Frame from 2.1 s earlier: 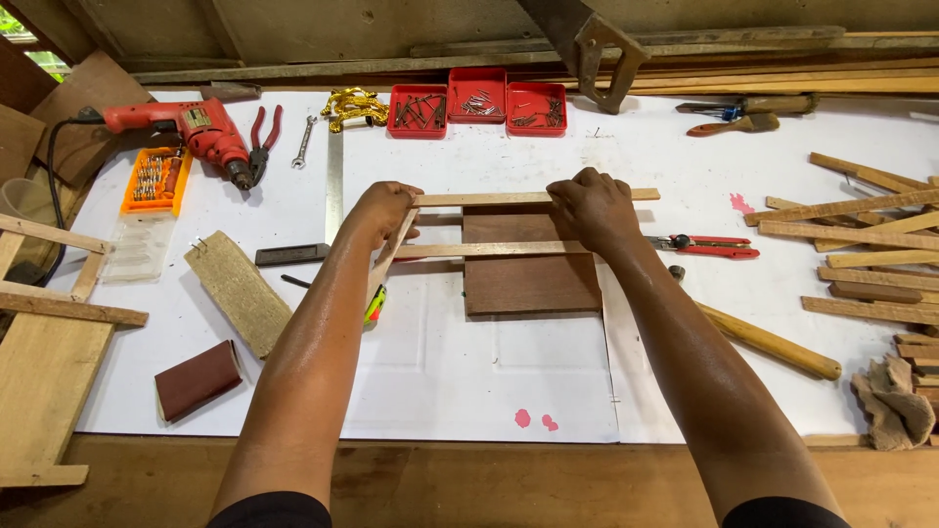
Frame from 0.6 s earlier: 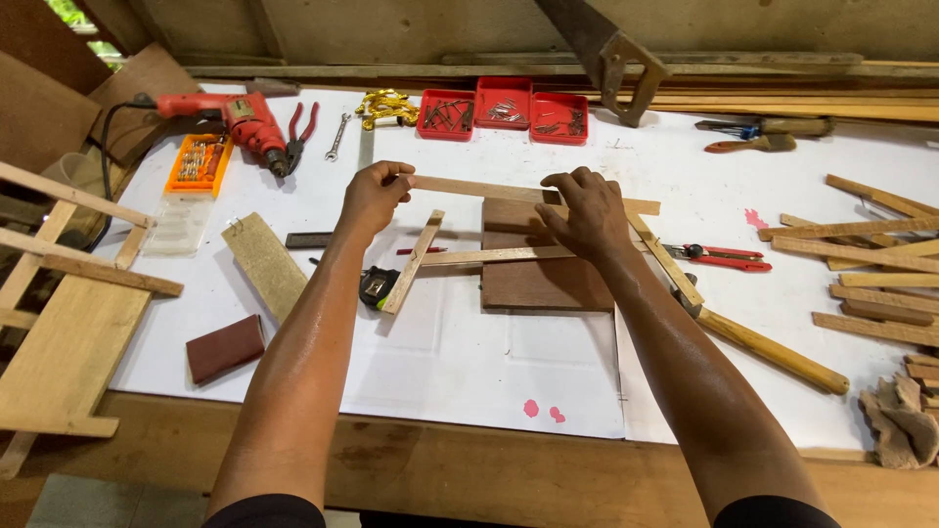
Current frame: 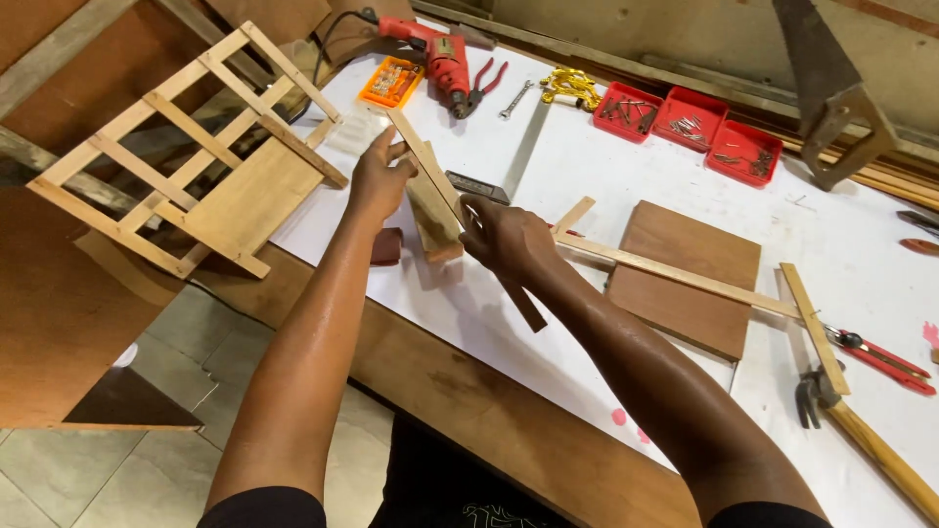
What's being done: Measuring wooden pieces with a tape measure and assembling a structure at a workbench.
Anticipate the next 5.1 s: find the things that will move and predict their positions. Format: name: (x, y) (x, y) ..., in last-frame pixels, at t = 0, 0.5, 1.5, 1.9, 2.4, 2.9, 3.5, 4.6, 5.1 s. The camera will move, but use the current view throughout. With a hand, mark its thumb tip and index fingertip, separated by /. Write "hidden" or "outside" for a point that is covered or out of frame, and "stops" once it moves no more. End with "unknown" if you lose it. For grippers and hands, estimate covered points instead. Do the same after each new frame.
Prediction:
thin wooden strip: (467, 223) (445, 210) (433, 228) (419, 223) (417, 212) (414, 207) stops
dark red folded sandpaper: (384, 246) (384, 246) (352, 256) (420, 226) (405, 206) (394, 161) (412, 221) (412, 210) (403, 187)
pale wooden block: (433, 213) (433, 213) (433, 213) (413, 209) (407, 204) (414, 200) (407, 195) (406, 193) (410, 202)
left hand: (413, 161)/(387, 124) (433, 183)/(428, 160) (342, 246)/(350, 226) (433, 249)/(419, 181) (440, 260)/(380, 181) (431, 256)/(376, 172) (435, 254)/(378, 185) (434, 257)/(385, 188) (436, 251)/(377, 176)
right hand: (464, 237)/(466, 198) (435, 219)/(432, 198) (372, 262)/(343, 249) (430, 235)/(408, 223) (415, 225)/(398, 195) (388, 181)/(390, 150) (423, 229)/(410, 218) (421, 221)/(408, 204) (419, 196)/(402, 185)

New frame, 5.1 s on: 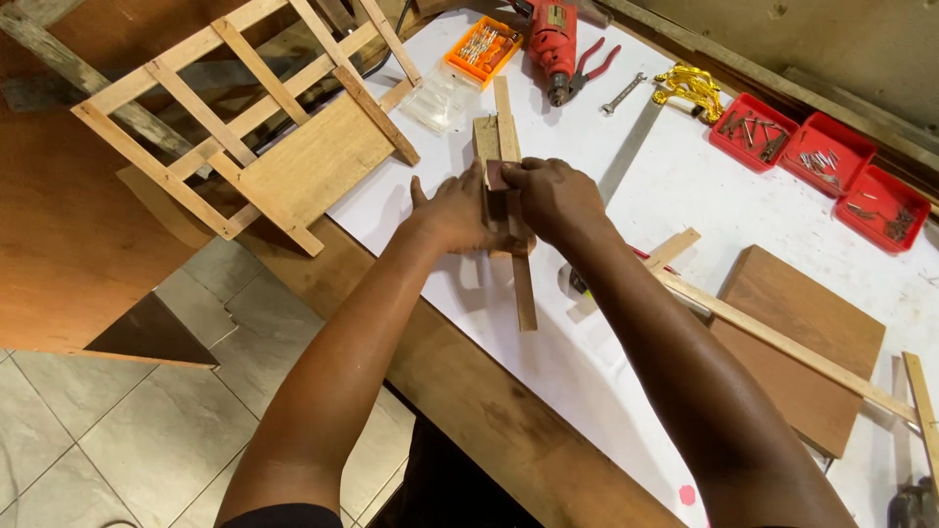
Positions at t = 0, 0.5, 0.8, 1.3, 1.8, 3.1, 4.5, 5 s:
dark red folded sandpaper: (500, 176) (492, 147) (505, 216) (505, 173) (501, 153) (499, 147) (500, 147) (512, 210)
left hand: (527, 260)/(474, 157) (522, 263)/(471, 164) (523, 266)/(476, 164) (528, 263)/(481, 163) (526, 265)/(479, 165) (529, 266)/(485, 175) (530, 254)/(472, 161) (536, 344)/(517, 221)
right hand: (520, 193)/(502, 176) (506, 161)/(497, 155) (522, 233)/(504, 216) (524, 186)/(503, 174) (519, 163)/(499, 153) (514, 155)/(497, 144) (526, 155)/(499, 148) (534, 226)/(507, 210)

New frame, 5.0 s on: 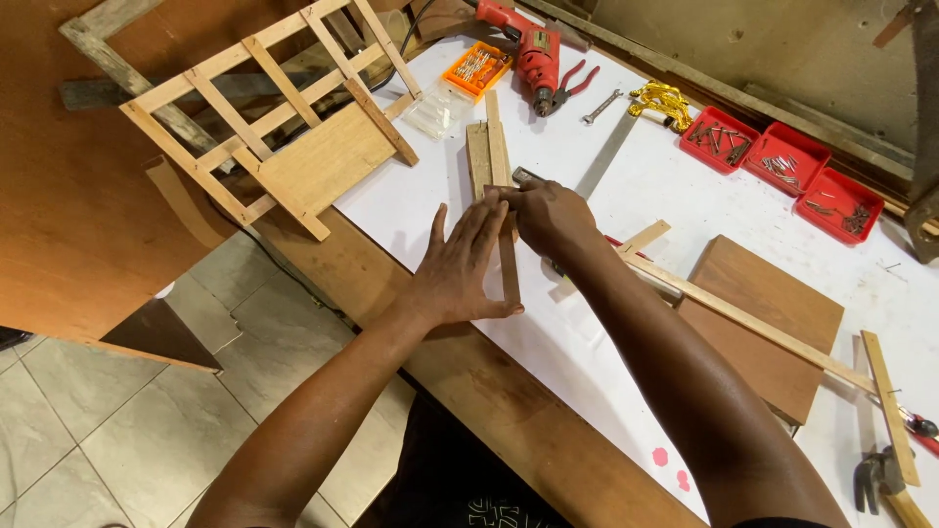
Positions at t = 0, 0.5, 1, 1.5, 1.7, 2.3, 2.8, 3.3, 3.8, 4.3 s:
thin wooden strip: (503, 198) (499, 138) (486, 123) (494, 128) (491, 125) (491, 120) (498, 136) (496, 115) (496, 129) (497, 127)
dark red folded sandpaper: (497, 197) (494, 157) (484, 142) (497, 200) (491, 177) (486, 140) (503, 204) (491, 120) (497, 190) (494, 161)
left hand: (523, 316)/(501, 203) (516, 253)/(478, 150) (517, 224)/(465, 149) (513, 226)/(465, 154) (517, 225)/(473, 159) (519, 225)/(480, 172) (502, 216)/(470, 159) (524, 224)/(482, 165) (522, 226)/(486, 171) (522, 224)/(489, 170)
right hand: (517, 210)/(493, 198) (514, 163)/(492, 155) (498, 157)/(488, 153) (519, 203)/(494, 201) (504, 191)/(490, 178) (493, 151)/(484, 144) (518, 209)/(503, 208) (512, 122)/(493, 119) (513, 198)/(493, 190) (508, 165)/(489, 164)

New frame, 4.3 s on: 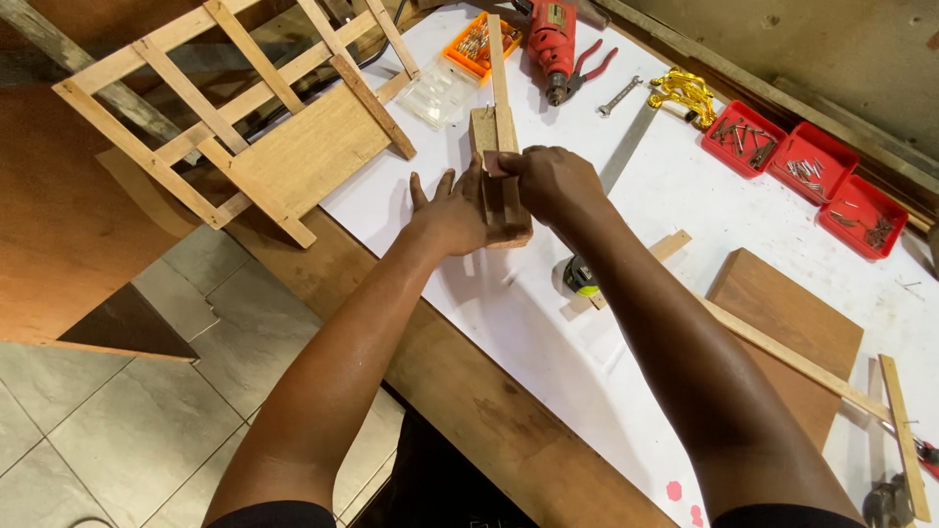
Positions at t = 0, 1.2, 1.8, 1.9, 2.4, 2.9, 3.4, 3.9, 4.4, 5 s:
thin wooden strip: (503, 125) (512, 147) (513, 149) (511, 150) (512, 164) (507, 144) stops
dark red folded sandpaper: (497, 164) (527, 183) (528, 196) (525, 196) (507, 206) (502, 203) (489, 117) (504, 216) (496, 153) (498, 179)
left hand: (526, 238)/(491, 171) (525, 227)/(507, 189) (519, 219)/(504, 205) (517, 221)/(501, 203) (517, 252)/(494, 226) (520, 240)/(469, 157) (520, 244)/(467, 167) stops
right hand: (513, 171)/(492, 167) (516, 197)/(541, 171) (519, 203)/(529, 194) (518, 204)/(521, 191) (505, 218)/(501, 191) (507, 223)/(499, 197) (491, 132)/(483, 119) (508, 228)/(497, 211) (498, 163)/(491, 152) (502, 194)/(492, 173)

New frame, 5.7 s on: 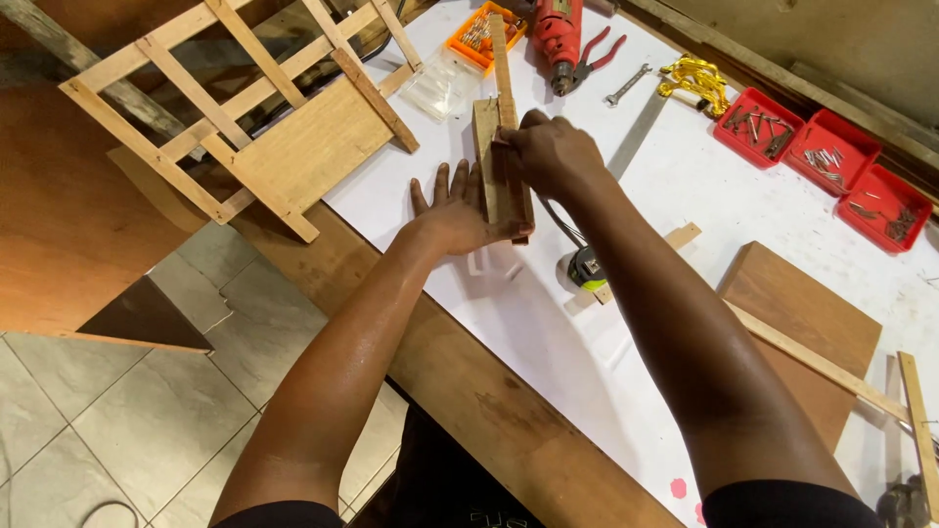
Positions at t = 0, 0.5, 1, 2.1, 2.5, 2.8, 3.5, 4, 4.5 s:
thin wooden strip: (509, 125) (511, 123) (515, 130) (520, 137) (513, 130) (513, 127) (523, 141) (520, 126) (518, 136)
dark red folded sandpaper: (503, 141) (507, 144) (519, 202) (524, 221) (511, 148) (503, 112) (524, 213) (512, 123) (513, 182)
left hand: (529, 237)/(475, 163) (530, 239)/(477, 164) (532, 239)/(478, 163) (533, 237)/(483, 162) (533, 240)/(476, 160) (531, 240)/(471, 151) (528, 238)/(491, 152) (530, 243)/(481, 137) (532, 242)/(474, 146)
right hand: (503, 143)/(495, 136) (510, 156)/(499, 142) (520, 219)/(512, 200) (526, 234)/(521, 219) (514, 158)/(505, 146) (502, 121)/(504, 113) (524, 224)/(513, 209) (507, 138)/(506, 123) (520, 197)/(509, 176)

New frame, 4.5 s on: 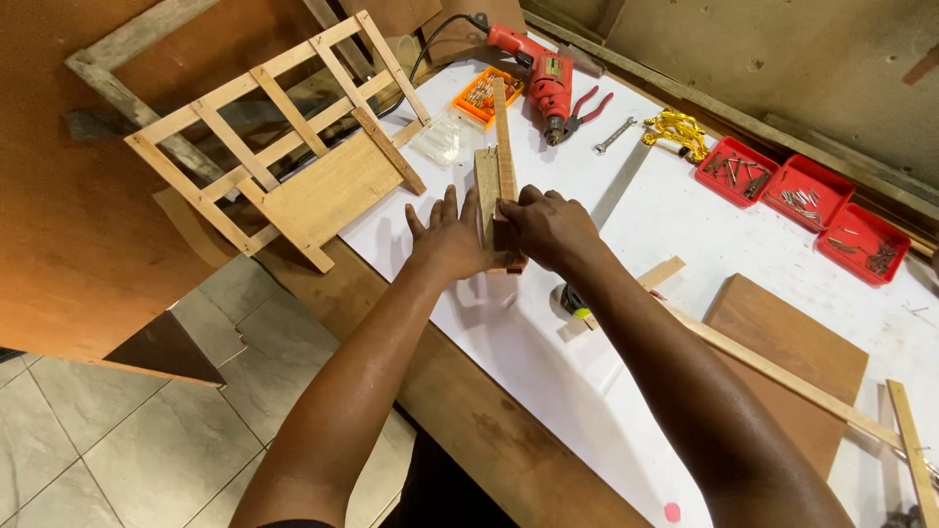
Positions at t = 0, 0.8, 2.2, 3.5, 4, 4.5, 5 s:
thin wooden strip: (506, 175) (504, 173) (514, 206) (502, 153) (580, 177) (795, 234) (871, 325)
dark red folded sandpaper: (503, 216) (503, 187) (441, 240) (436, 259) stops
pale wooden block: (491, 205) (496, 219) (512, 206) stops
left hand: (522, 270)/(468, 185) (523, 272)/(471, 187) (431, 284)/(429, 233) (522, 195)/(511, 175) (574, 212)/(572, 197) (767, 270)/(751, 249) (846, 359)/(825, 330)
right hand: (510, 229)/(500, 210) (505, 191)/(497, 181) (434, 281)/(432, 267) (521, 197)/(527, 178) (576, 228)/(592, 196) (766, 292)/(785, 267) (906, 381)/(905, 363)

